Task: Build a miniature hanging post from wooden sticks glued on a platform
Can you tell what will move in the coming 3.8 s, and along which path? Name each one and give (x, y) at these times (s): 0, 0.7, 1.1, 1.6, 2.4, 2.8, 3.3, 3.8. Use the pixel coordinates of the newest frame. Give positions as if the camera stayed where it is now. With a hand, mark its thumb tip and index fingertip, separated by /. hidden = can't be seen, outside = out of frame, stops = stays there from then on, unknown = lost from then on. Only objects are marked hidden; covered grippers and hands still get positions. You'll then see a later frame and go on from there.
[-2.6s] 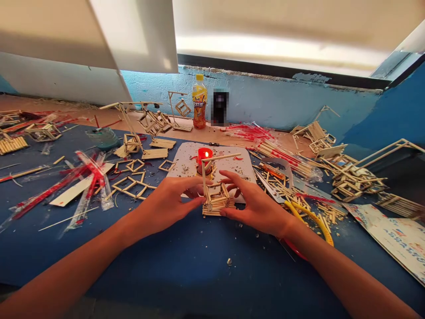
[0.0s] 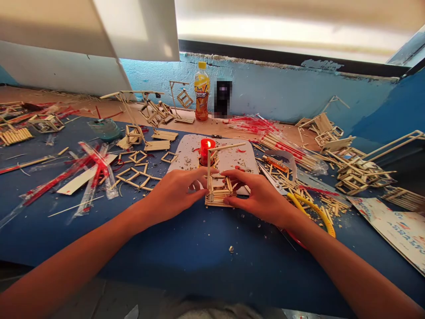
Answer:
left hand: (207, 189)/(215, 179) (208, 192)/(214, 169) (207, 188)/(207, 179) (206, 190)/(201, 187) (210, 189)/(211, 194) (209, 191)/(207, 197) (210, 193)/(207, 195) (207, 193)/(204, 191)
right hand: (225, 199)/(218, 176) (227, 204)/(224, 167) (226, 203)/(221, 172) (226, 211)/(224, 170) (226, 199)/(219, 177) (224, 198)/(217, 176) (224, 199)/(218, 167) (224, 202)/(221, 165)

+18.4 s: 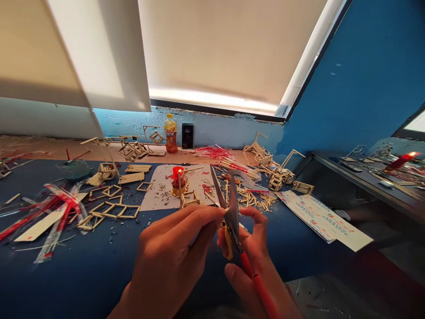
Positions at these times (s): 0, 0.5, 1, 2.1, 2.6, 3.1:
scissors with red and yellow handles: (234, 236) (237, 240) (239, 249) (238, 246) stops
short wooden stick: (225, 211) (230, 213) (231, 225) (232, 226) (225, 228) (223, 226)
left hand: (216, 218)/(229, 220) (222, 215)/(227, 218) (218, 233)/(224, 250) (227, 228)/(225, 253) (223, 243)/(225, 239) (222, 233)/(224, 249)
right hand: (232, 254)/(239, 216) (224, 257)/(246, 207) (225, 261)/(253, 213) (227, 262)/(254, 209) unknown

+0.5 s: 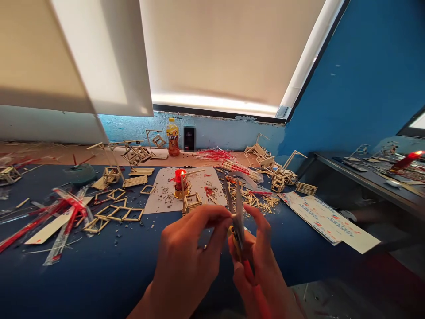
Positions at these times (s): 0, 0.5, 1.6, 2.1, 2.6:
scissors with red and yellow handles: (240, 243) (243, 251) (241, 249) stops
short wooden stick: (232, 215) (234, 227) (235, 228) (228, 230) (225, 228)
left hand: (224, 218)/(230, 220) (221, 235)/(227, 252) (230, 230)/(228, 255) (226, 244)/(228, 241) (225, 235)/(227, 251)
right hand: (227, 260)/(248, 209) (228, 263)/(256, 216) (230, 264)/(256, 211) unknown

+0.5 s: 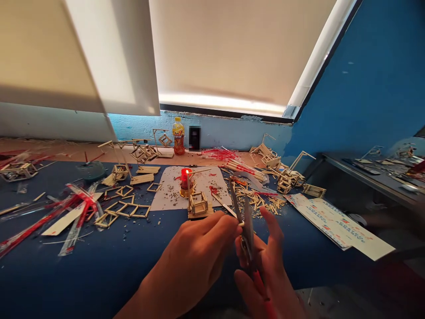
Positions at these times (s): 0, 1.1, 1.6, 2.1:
short wooden stick: (240, 225) (241, 227) (235, 228) (232, 226)
left hand: (227, 232)/(234, 250) (237, 228)/(235, 253) (234, 242)/(234, 239) (232, 233)/(233, 248)

